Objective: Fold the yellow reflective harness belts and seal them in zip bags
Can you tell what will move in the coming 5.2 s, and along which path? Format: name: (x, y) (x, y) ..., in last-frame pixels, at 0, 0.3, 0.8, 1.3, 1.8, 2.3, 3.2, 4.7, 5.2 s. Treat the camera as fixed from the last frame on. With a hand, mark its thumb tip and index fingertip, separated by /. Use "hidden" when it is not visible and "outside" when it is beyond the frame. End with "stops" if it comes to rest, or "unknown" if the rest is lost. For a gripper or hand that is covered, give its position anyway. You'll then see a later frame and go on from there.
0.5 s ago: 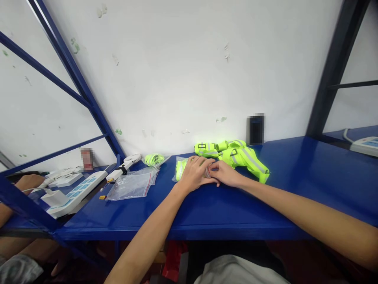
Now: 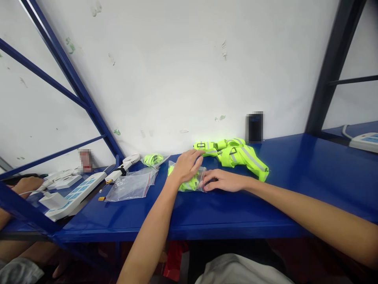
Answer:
yellow reflective harness belt: (187, 180) (186, 179) (184, 180) (184, 176) (189, 175) (189, 175) (187, 174) (167, 147) (169, 152)
clear zip bag: (189, 179) (189, 179) (187, 178) (187, 172) (192, 172) (192, 173) (190, 172) (168, 148) (171, 153)
yellow reflective harness belt: (207, 147) (207, 147) (207, 147) (207, 147) (207, 147) (207, 147) (207, 147) (207, 147) (204, 154)
left hand: (202, 158)/(206, 154) (198, 162)/(198, 170) (195, 161)/(194, 163) (190, 153)/(189, 156) (200, 156)/(200, 155) (201, 156)/(201, 157) (198, 156)/(200, 158) unknown
right hand: (206, 188)/(204, 194) (205, 173)/(196, 170) (202, 173)/(203, 177) (202, 172)/(210, 176) (203, 164)/(203, 166) (203, 165)/(202, 167) (202, 166)/(204, 170) (180, 137)/(179, 140) unknown

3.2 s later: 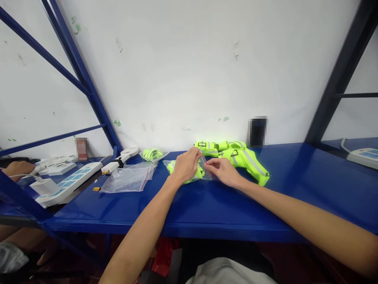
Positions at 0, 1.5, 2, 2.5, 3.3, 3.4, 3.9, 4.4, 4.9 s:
yellow reflective harness belt: (188, 171) (169, 142) (170, 148) stops
clear zip bag: (191, 170) (171, 144) (173, 149) stops
yellow reflective harness belt: (207, 147) (207, 147) (204, 154) (202, 162) (203, 171) (203, 170) (209, 186) (213, 196) (210, 211)
right hand: (203, 165)/(204, 169) (182, 134)/(180, 137) unknown

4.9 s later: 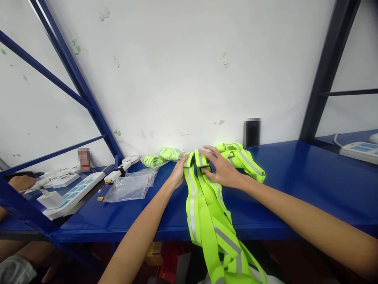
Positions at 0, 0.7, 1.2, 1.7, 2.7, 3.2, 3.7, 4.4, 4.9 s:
left hand: (189, 154)/(196, 156) (198, 166)/(191, 150) (193, 160)/(194, 158) (202, 166)/(201, 158) (202, 167)/(198, 156) (204, 166)/(198, 155) (196, 158)/(207, 160) (198, 163)/(195, 155) (200, 164)/(199, 160)
right hand: (206, 171)/(199, 151) (215, 149)/(212, 152) (205, 168)/(199, 159) (208, 165)/(204, 158) (206, 162)/(205, 153) (206, 160)/(209, 149) (207, 163)/(204, 157) (205, 165)/(204, 154) (212, 161)/(208, 150)

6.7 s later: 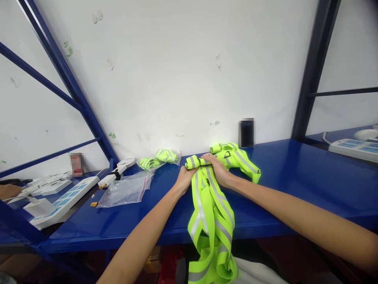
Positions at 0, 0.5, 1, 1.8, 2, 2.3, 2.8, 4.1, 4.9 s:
yellow reflective harness belt: (210, 210) (205, 206) (192, 183) (198, 192) (195, 192) (191, 192) (195, 185) (199, 167) (191, 172)
left hand: (201, 166)/(200, 163) (187, 158)/(197, 159) (192, 160)/(196, 161) (202, 178)/(203, 171) unknown
right hand: (205, 157)/(206, 160) (203, 162)/(199, 151) (210, 155)/(212, 144) (206, 165)/(198, 154) (204, 173)/(193, 171) (205, 178)/(195, 169) (196, 173)/(190, 160) (205, 169)/(197, 160) (194, 187)/(190, 172)

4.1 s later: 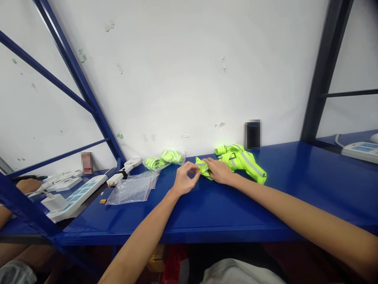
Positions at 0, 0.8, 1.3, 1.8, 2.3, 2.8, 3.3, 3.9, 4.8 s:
yellow reflective harness belt: (204, 168) (197, 173) (199, 177) (201, 178) (205, 179) (207, 179) (205, 173) stops
clear zip bag: (130, 190) (130, 190) (130, 190) (130, 190) (130, 190) (130, 190) (130, 190) (130, 190) (162, 162)
left hand: (201, 173)/(202, 170) (193, 162)/(195, 165) (203, 164)/(203, 164) unknown
right hand: (210, 170)/(202, 161) (199, 188)/(195, 172) (196, 182)/(209, 183) (197, 174)/(198, 161) (203, 168)/(207, 172) (205, 171)/(202, 171) (199, 165)/(201, 163) (203, 156)/(210, 163) (204, 157)/(207, 163)

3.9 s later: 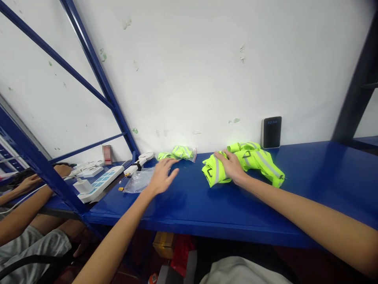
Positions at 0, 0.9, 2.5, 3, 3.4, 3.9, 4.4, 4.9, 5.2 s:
yellow reflective harness belt: (216, 170) (217, 171) (220, 157) (214, 162) (219, 159) (219, 163) (217, 164) (211, 165) (209, 162)
clear zip bag: (140, 181) (174, 156) (200, 162) (189, 159) (186, 163) (184, 170) (186, 172) (189, 175) (189, 169)
left hand: (179, 171)/(181, 162) (190, 164)/(192, 155) (204, 172)/(208, 174) (197, 162)/(201, 160) (205, 168)/(210, 164) (213, 175)/(204, 175) (215, 176)/(206, 157) (213, 181)/(208, 162) (209, 174)/(205, 158)
right hand: (215, 153)/(222, 160) (216, 153)/(219, 160) (227, 147)/(228, 150) (220, 152)/(222, 155) (225, 150)/(227, 152) (221, 154)/(223, 154) (219, 157)/(221, 157) (213, 167)/(212, 164) (215, 166)/(210, 163)

